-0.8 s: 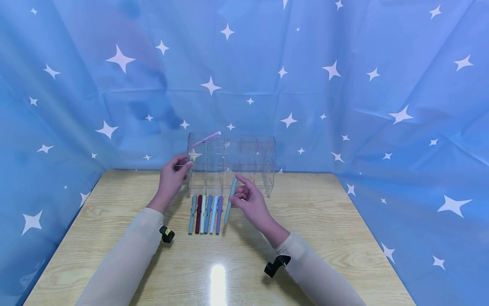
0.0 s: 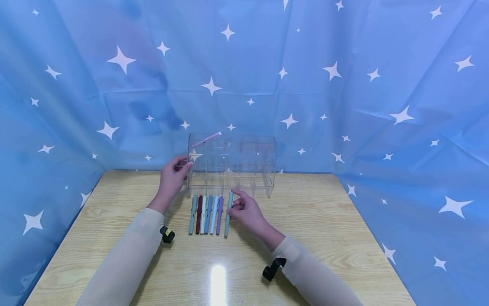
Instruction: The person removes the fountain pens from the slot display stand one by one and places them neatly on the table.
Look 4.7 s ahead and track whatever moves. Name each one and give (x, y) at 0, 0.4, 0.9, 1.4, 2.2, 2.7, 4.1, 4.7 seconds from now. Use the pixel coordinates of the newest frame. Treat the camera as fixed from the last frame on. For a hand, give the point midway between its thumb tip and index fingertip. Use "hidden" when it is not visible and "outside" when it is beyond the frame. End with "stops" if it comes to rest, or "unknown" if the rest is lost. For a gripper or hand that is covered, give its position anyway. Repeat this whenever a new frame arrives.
right hand: (236, 200) (234, 202) (232, 203) (231, 204) (231, 205) (232, 188) (210, 137) (217, 131)

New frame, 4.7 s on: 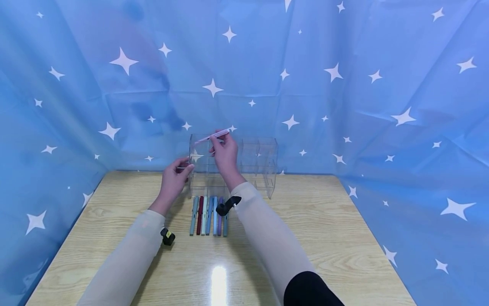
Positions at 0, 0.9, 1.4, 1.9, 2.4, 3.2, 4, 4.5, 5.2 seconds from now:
pale lavender fountain pen: (212, 136) (223, 138) (223, 145) (224, 156) (228, 170) (234, 188) (234, 209) (234, 216) (232, 217)
right hand: (218, 133) (231, 129) (235, 133) (235, 143) (238, 157) (241, 175) (239, 197) (238, 204) (236, 205)

